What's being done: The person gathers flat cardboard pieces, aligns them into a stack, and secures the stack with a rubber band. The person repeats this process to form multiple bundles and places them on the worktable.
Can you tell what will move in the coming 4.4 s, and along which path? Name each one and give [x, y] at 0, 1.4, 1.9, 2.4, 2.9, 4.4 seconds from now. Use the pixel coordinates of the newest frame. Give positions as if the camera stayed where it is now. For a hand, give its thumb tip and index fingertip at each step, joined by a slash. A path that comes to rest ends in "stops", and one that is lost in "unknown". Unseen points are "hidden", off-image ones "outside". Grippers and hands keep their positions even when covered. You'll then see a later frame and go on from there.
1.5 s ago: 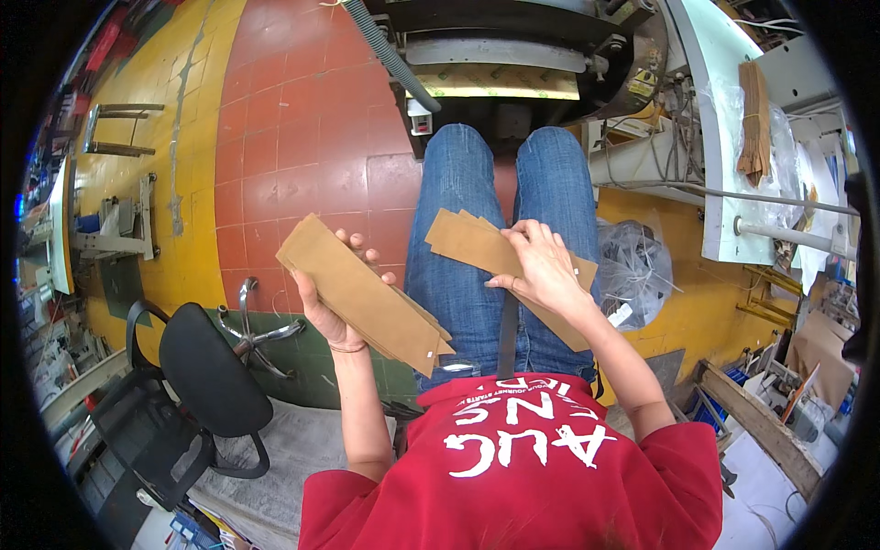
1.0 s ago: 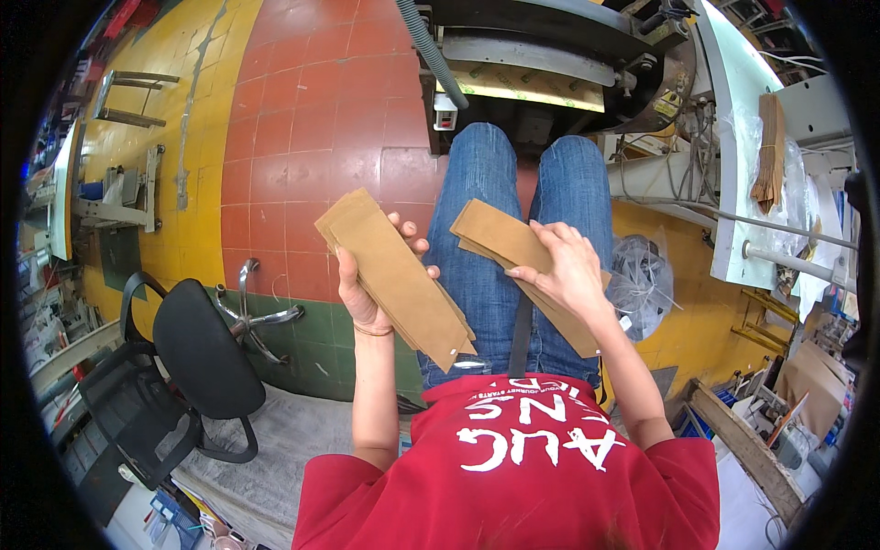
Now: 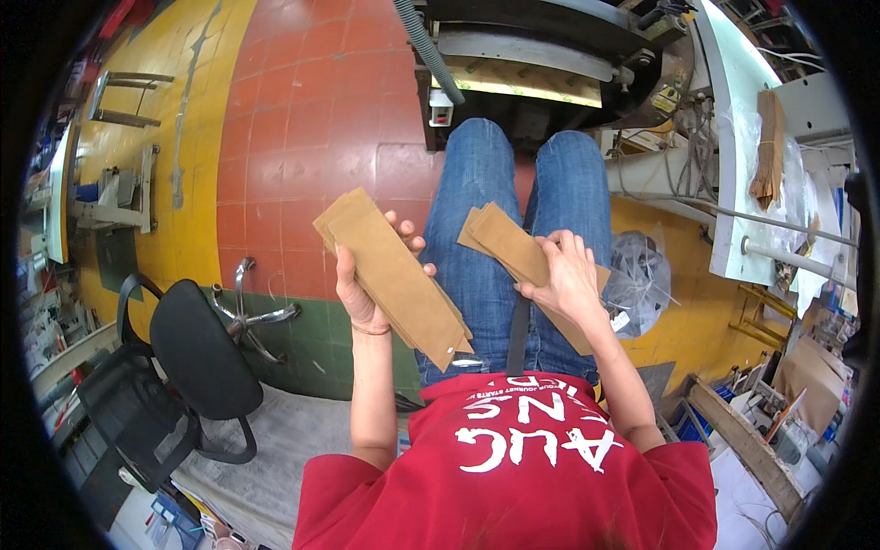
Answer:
stack of wide brown cardboard pieces: [390, 278] [390, 277] [393, 275] [409, 274] [426, 269] [396, 293]
small pile of brown cardboard pieces: [533, 269] [529, 262] [553, 256] [542, 277] [562, 267] [535, 261]
left hand: [335, 250]/[389, 214] [336, 254]/[389, 216] [339, 247]/[393, 212] [353, 240]/[409, 210] [387, 233]/[435, 208] [315, 272]/[379, 218]
right hand: [526, 287]/[543, 240] [521, 278]/[520, 228] [568, 258]/[580, 207] [546, 312]/[568, 273] [590, 292]/[597, 255] [552, 236]/[566, 231]

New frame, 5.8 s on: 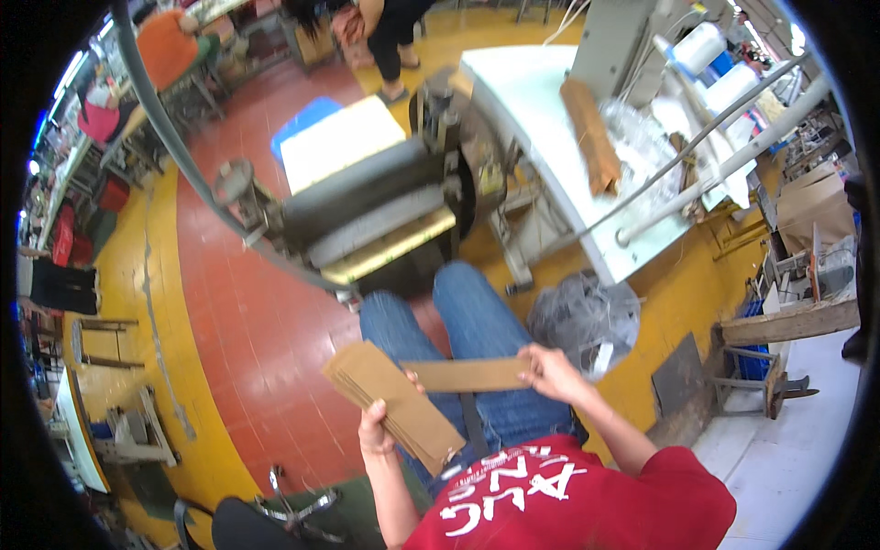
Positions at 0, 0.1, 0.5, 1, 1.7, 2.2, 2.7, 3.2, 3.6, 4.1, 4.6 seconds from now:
stack of wide brown cardboard pieces: [396, 406] [392, 388] [446, 359] [448, 317] [432, 304] [464, 299] [428, 355] [435, 338] [453, 329] [448, 328] [439, 329]
left hand: [383, 406]/[398, 366] [398, 397]/[398, 355] [443, 373]/[441, 309] [423, 312]/[439, 279] [389, 296]/[417, 251] [407, 293]/[452, 280] [374, 318]/[426, 308] [392, 325]/[441, 305] [418, 312]/[457, 292] [411, 313]/[452, 292] [404, 318]/[449, 298]
right hand: [519, 377]/[522, 354] [513, 374]/[507, 350] [440, 325]/[417, 288] [495, 314]/[491, 290] [473, 315]/[464, 253] [469, 340]/[485, 306] [792, 300]/[777, 310] [704, 163]/[708, 155] [647, 166]/[648, 153] [596, 214]/[592, 200] [578, 272]/[574, 262]

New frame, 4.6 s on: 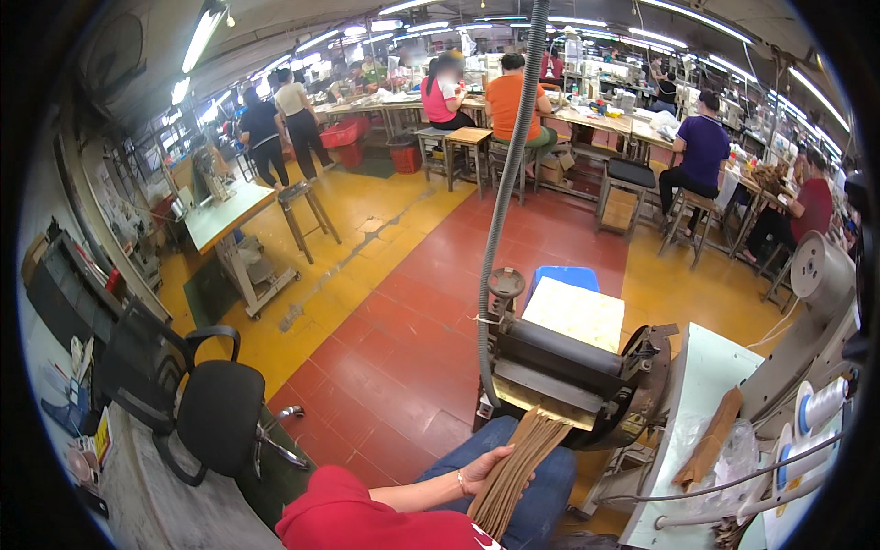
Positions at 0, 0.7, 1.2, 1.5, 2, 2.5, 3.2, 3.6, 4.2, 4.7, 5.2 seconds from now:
stack of wide brown cardboard pieces: [514, 470] [518, 471] [522, 477] [533, 493] [525, 494] [529, 467] [536, 464] [540, 500] [513, 486] [493, 467] [515, 473]
yellow rubber band: hidden hidden [568, 477] [568, 479] [567, 483] [567, 487] [557, 486] [560, 474] [564, 453] [546, 488] hidden
left hand: [507, 445]/[539, 462] [511, 460]/[536, 462] [511, 463]/[541, 479] [519, 485]/[540, 501] [537, 480]/[542, 483] [527, 476]/[533, 455] [531, 476]/[539, 462] [513, 524]/[535, 503] [517, 456]/[537, 472] [486, 432]/[525, 446] [515, 441]/[527, 445]
right hand: [618, 526]/[623, 518] [549, 470]/[553, 464] [623, 488]/[624, 468] [594, 496]/[589, 432] [487, 514]/[485, 491] [635, 507]/[614, 525] [602, 482]/[634, 467] [557, 524]/[571, 452] [601, 460]/[590, 440] [545, 463]/[561, 451] [508, 488]/[535, 461]

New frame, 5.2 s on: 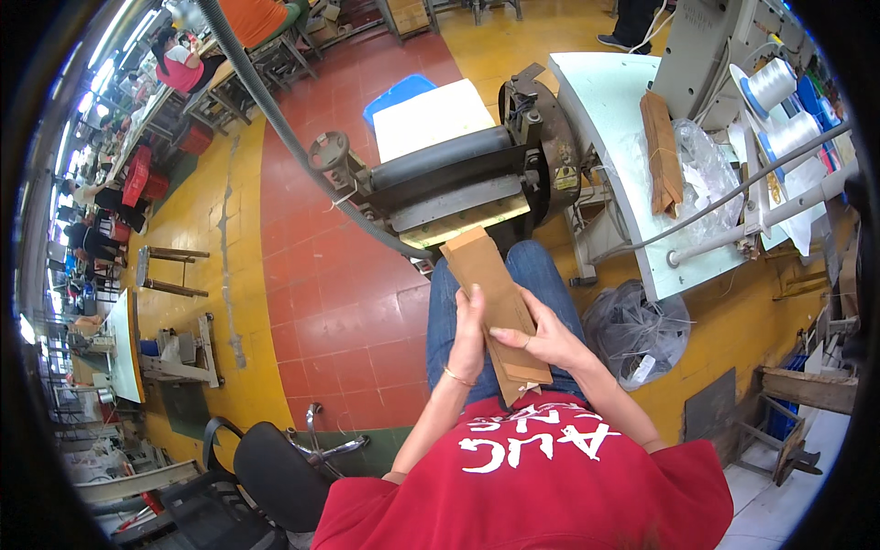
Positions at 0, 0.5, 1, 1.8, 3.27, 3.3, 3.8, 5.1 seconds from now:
stack of wide brown cardboard pieces: [496, 313] [470, 308] [479, 301] [480, 311] [425, 332] [425, 330] [484, 312] [482, 286]
left hand: [468, 286]/[483, 275] [462, 300]/[487, 279] [464, 282]/[490, 268] [467, 295]/[488, 267] [423, 312]/[430, 311] [420, 312]/[425, 316] [465, 330]/[506, 293] [492, 314]/[505, 251]
right hand: [502, 338]/[504, 286] [498, 322]/[510, 289] [496, 321]/[513, 272] [533, 293]/[545, 284] [509, 300]/[505, 274] [505, 300]/[500, 273] [507, 293]/[500, 266] [570, 302]/[568, 236]

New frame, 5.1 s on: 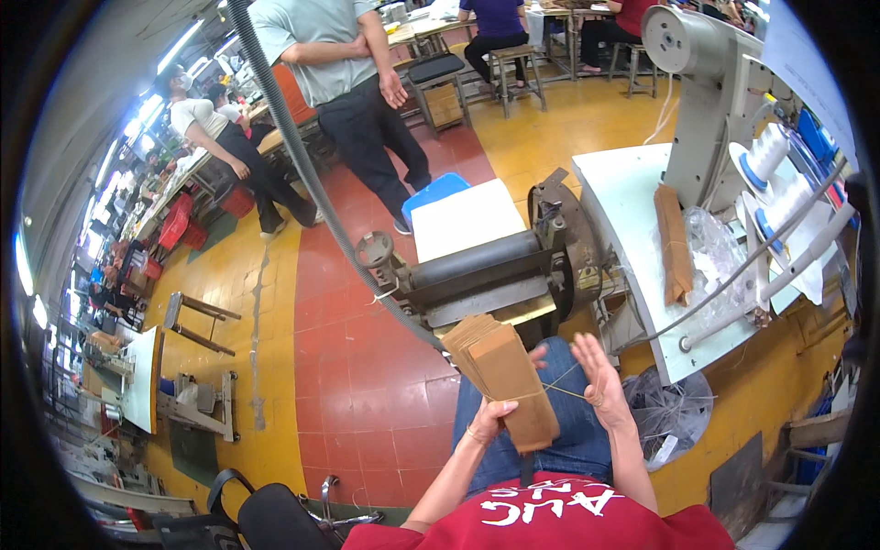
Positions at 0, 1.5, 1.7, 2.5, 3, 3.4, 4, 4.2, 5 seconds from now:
stack of wide brown cardboard pieces: [509, 381] [617, 349] [662, 354] [735, 332] [719, 275] stops
bundle of narrow brown cardboard strips: [674, 243] [674, 243] [674, 243] [648, 231] [599, 255] [517, 397] [507, 406] [508, 403] [509, 412]
yellow rubber band: [547, 388] [611, 353] [650, 368] hidden hidden hidden hidden hidden hidden
left hand: [516, 404]/[531, 349] [598, 402]/[598, 361] [535, 287]/[546, 309] [634, 226]/[634, 230] [592, 244]/[611, 241] [530, 395]/[531, 387] [520, 400]/[524, 395] [517, 398]/[519, 391] [526, 407]/[524, 395]
right hand: [586, 392]/[588, 333] [609, 370]/[596, 339] [653, 394]/[627, 361] [722, 304]/[740, 281] [756, 355]/[762, 346] [551, 408]/[543, 393] [542, 413]/[536, 402] [540, 408]/[536, 399] [547, 417]/[544, 411]

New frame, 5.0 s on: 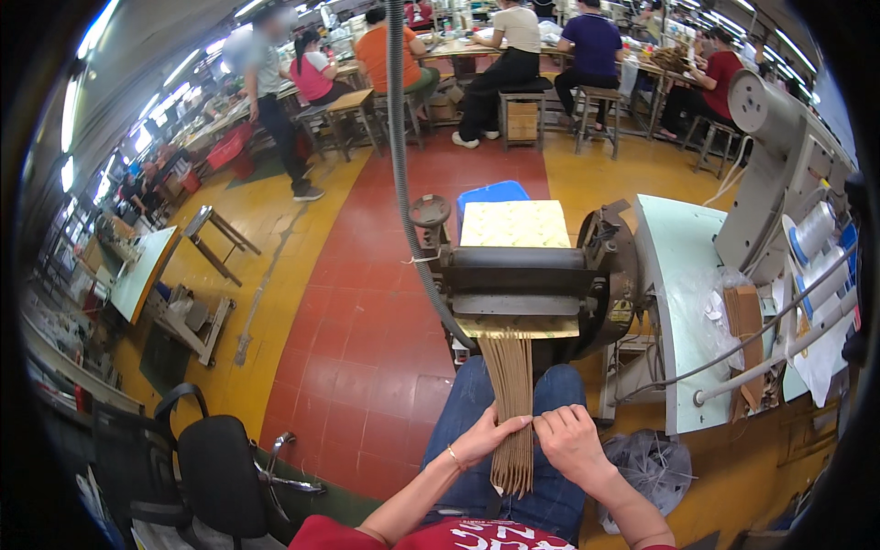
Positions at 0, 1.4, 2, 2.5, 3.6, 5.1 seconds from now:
bundle of narrow brown cardboard strips: [512, 412] [443, 413] [478, 414] [494, 400] [505, 407] [502, 420]
left hand: [527, 417]/[526, 406] [454, 407]/[458, 402] [499, 425]/[503, 420] [520, 412]/[517, 407] [491, 396]/[519, 392] [481, 415]/[525, 402]
right hand: [545, 432]/[545, 425] [674, 306]/[670, 292] [696, 289]/[703, 288] [695, 299]/[704, 302] [500, 404]/[516, 380] [537, 472]/[500, 450]

